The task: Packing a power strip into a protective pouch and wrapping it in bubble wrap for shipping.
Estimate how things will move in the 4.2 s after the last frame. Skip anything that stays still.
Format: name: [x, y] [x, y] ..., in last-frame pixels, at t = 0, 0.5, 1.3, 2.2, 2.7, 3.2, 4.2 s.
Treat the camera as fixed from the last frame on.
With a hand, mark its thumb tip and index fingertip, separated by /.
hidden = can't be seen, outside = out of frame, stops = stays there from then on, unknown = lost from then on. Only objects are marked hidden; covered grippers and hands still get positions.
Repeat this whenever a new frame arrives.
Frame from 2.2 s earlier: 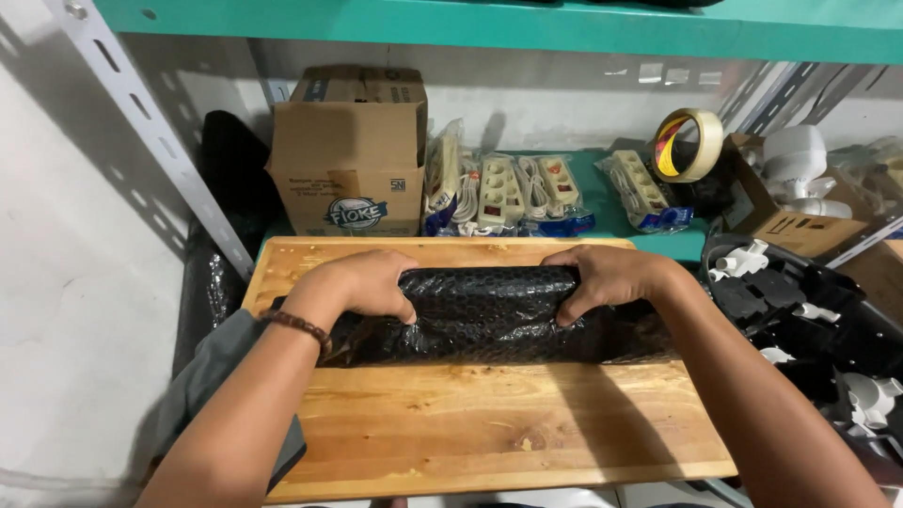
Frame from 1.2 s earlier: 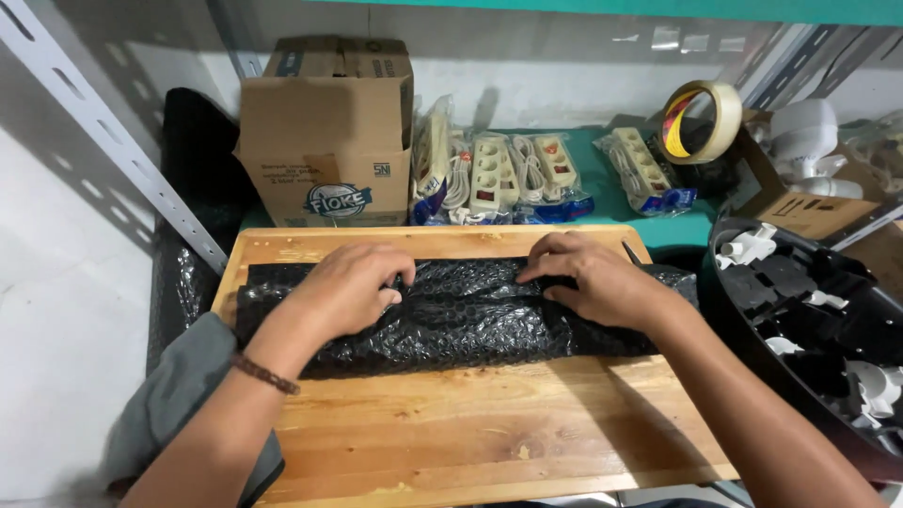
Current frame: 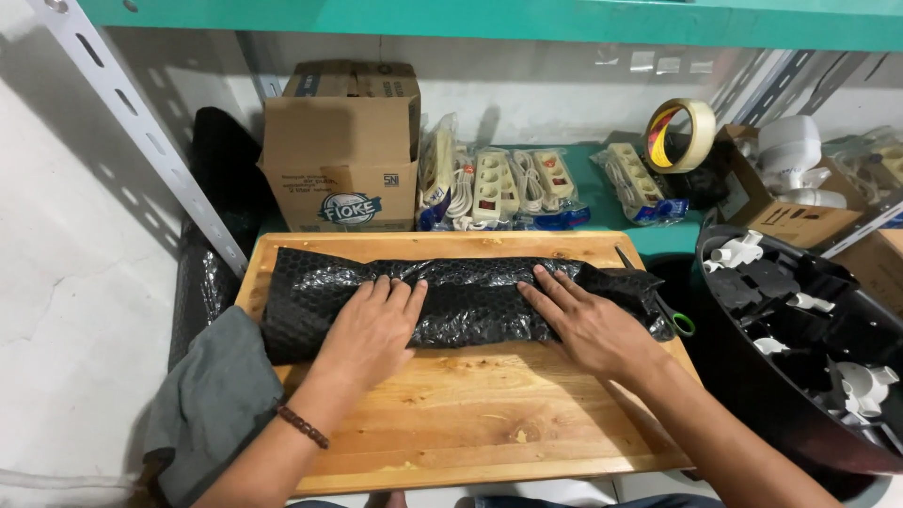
left hand: [408, 355]/[421, 285] [404, 355]/[416, 299] [384, 291]/[434, 263] [375, 277]/[444, 276] [377, 283]/[433, 277] [443, 306]/[433, 279] [471, 297]/[466, 273]
right hand: [548, 339]/[525, 285] [578, 323]/[536, 293] [566, 275]/[532, 259] [573, 276]/[527, 271] [542, 295]/[523, 276] [525, 310]/[516, 277] [527, 305]/[514, 278]

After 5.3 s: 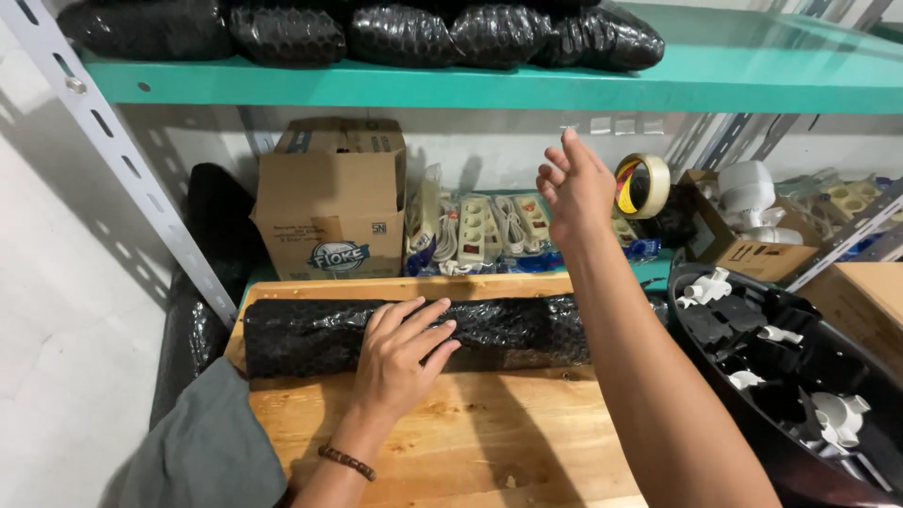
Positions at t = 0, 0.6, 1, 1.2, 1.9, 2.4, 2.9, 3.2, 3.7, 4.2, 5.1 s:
small piece of clear tape: [570, 123] [575, 111] [569, 126] [503, 230] [458, 340] [459, 338] [457, 338] stops
right hand: [568, 131]/[561, 144] [575, 117]/[574, 129] [572, 136]/[571, 149] [507, 244]/[508, 267] [467, 352]/[462, 362] [465, 349]/[460, 361] [465, 350]/[458, 358] [460, 349]/[457, 369] [455, 353]/[462, 404] [461, 379]/[452, 340] [449, 380]/[464, 320]

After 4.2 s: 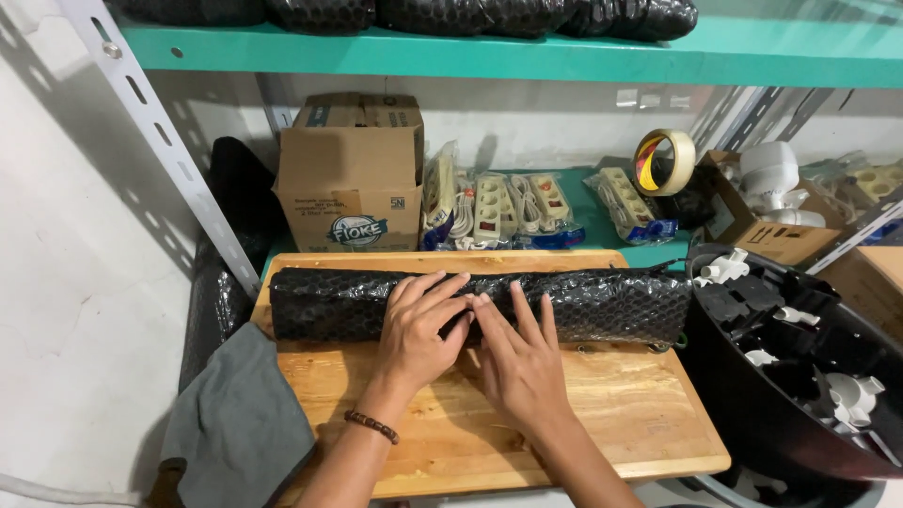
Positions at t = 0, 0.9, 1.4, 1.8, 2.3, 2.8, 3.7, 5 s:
black bubble-wrapped package: [480, 306] [479, 306] [480, 304] [481, 306] [484, 311] [486, 317] [472, 334] [449, 318]
left hand: [465, 312]/[472, 300] [473, 314]/[471, 300] [469, 312]/[470, 300] [482, 313]/[471, 299] [481, 323]/[471, 306] [464, 330]/[464, 329] [453, 340]/[453, 302] [500, 359]/[521, 322]
right hand: [485, 341]/[477, 302] [472, 343]/[487, 286] [473, 365]/[478, 307] [500, 349]/[496, 323] [522, 343]/[520, 268] [522, 347]/[524, 305] [544, 344]/[559, 312] [540, 347]/[547, 369]

